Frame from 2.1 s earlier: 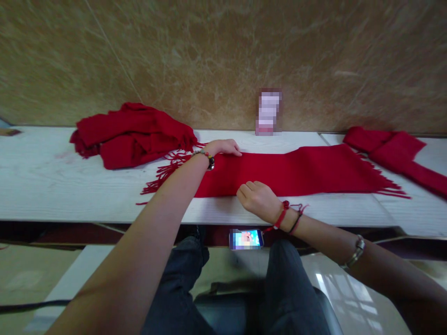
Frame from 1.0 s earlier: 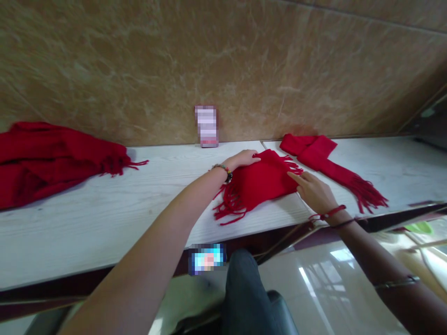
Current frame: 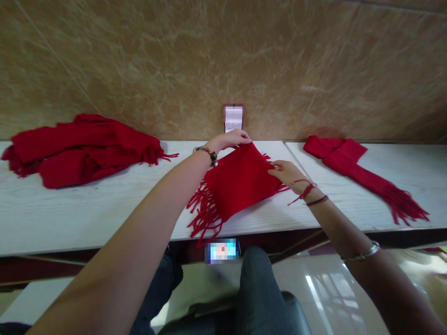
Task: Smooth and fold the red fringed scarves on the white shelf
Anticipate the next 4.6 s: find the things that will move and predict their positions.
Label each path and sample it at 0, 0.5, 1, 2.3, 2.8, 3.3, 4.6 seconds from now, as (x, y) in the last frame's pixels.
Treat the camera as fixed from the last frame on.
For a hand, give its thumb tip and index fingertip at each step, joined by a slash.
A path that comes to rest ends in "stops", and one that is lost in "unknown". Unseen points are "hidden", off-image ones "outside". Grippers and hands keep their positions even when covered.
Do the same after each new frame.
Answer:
left hand: (250, 146)/(249, 148) (243, 155)/(242, 148) (212, 174)/(210, 167) (221, 211)/(230, 196) (223, 209)/(225, 208) (221, 195)/(234, 187) (233, 211)/(247, 190)
right hand: (267, 172)/(264, 170) (254, 179)/(247, 166) (234, 167)/(228, 162) (249, 198)/(241, 190) (253, 199)/(247, 197) (254, 200)/(243, 196) (265, 182)/(251, 175)

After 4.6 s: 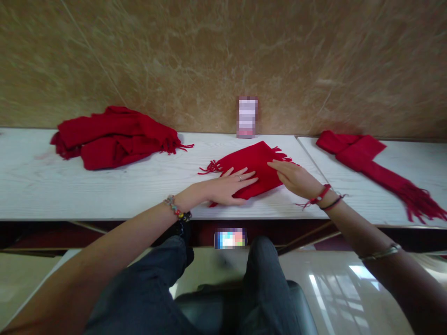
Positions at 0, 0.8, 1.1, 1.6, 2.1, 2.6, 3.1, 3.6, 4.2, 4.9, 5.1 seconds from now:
red fringed scarf: (252, 169) (248, 169) (247, 168) (246, 167) (247, 166) (240, 165) (244, 164) (244, 164) (243, 164) (246, 164) (248, 163)
left hand: (244, 198)/(258, 179) (241, 171)/(242, 155) (234, 171)/(234, 153) (233, 166)/(233, 152) (223, 164)/(219, 154) (229, 157)/(227, 154) (217, 161)/(213, 155) (236, 165)/(235, 153) (230, 161)/(226, 153) (239, 164)/(226, 153) (239, 161)/(228, 148)
right hand: (276, 172)/(263, 165) (248, 159)/(246, 150) (247, 162)/(248, 151) (252, 160)/(254, 148) unknown

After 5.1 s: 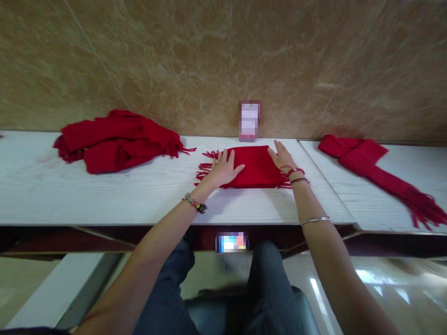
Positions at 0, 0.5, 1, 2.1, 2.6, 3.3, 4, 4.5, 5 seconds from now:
red fringed scarf: (251, 167) (252, 166) (246, 163) (234, 166) (230, 168) (224, 166) (229, 167) stops
left hand: (242, 165)/(231, 152) (260, 192)/(253, 163) (224, 171)/(236, 163) (227, 174)/(237, 169) (218, 175)/(220, 159) (221, 163)/(215, 150) (207, 146)/(208, 141) (201, 154)/(196, 136) (209, 163)/(197, 136)
right hand: (266, 150)/(271, 141) (261, 156)/(264, 150) (262, 162)/(258, 161) (253, 161)/(250, 162) (251, 161)/(248, 158) (246, 167)/(242, 156) (256, 168)/(253, 160) (252, 165)/(247, 156) (261, 168)/(257, 160)

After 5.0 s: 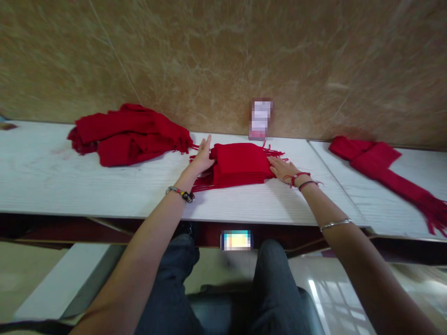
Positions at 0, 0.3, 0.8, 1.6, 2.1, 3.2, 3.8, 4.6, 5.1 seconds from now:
red fringed scarf: (239, 165) (244, 164) (253, 166) (233, 176) (232, 178) (231, 176) (231, 176) (226, 176) (227, 176)
left hand: (218, 160)/(208, 132) (218, 161)/(206, 136) (243, 164)/(233, 148) (165, 183)/(170, 172) (234, 161)/(231, 151) (238, 168)/(237, 159) stops
right hand: (270, 167)/(266, 159) (288, 169)/(284, 161) (300, 162)/(296, 152) (295, 179)/(288, 171) (251, 167)/(248, 158) (261, 170)/(258, 160) (281, 163)/(280, 153) (309, 172)/(305, 163) (265, 172)/(263, 162)

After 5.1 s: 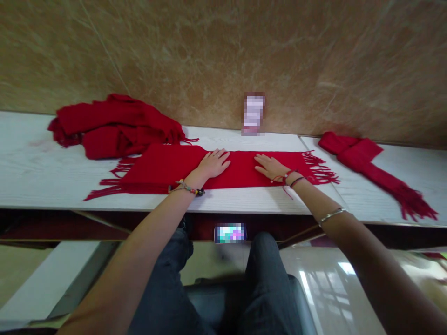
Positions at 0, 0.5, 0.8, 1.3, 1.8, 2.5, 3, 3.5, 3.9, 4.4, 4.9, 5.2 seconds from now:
left hand: (229, 162)/(229, 153) (227, 162)/(228, 154) (226, 162)/(227, 154) (224, 163)/(227, 155) (240, 167)/(246, 161) (258, 178)/(262, 169) stops

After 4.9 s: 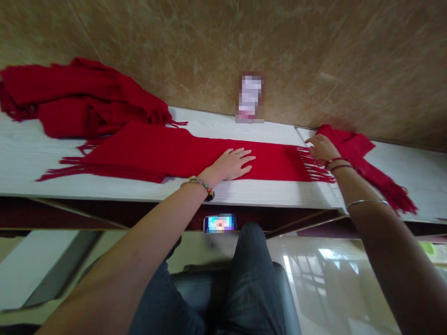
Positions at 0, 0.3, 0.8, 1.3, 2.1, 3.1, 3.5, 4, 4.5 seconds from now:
left hand: (251, 167)/(254, 158) (251, 168)/(254, 158) (250, 167)/(254, 158) (250, 167)/(254, 158) (250, 167)/(253, 158) (250, 167)/(254, 158) (251, 168)/(254, 158) (251, 167)/(254, 158) (246, 159)/(249, 154)
right hand: (309, 148)/(302, 144) (295, 151)/(291, 146) (272, 151)/(269, 144) (304, 149)/(297, 146) (300, 149)/(293, 146) (300, 149)/(294, 147) (308, 148)/(304, 147) (305, 146)/(301, 143) (259, 162)/(253, 158)

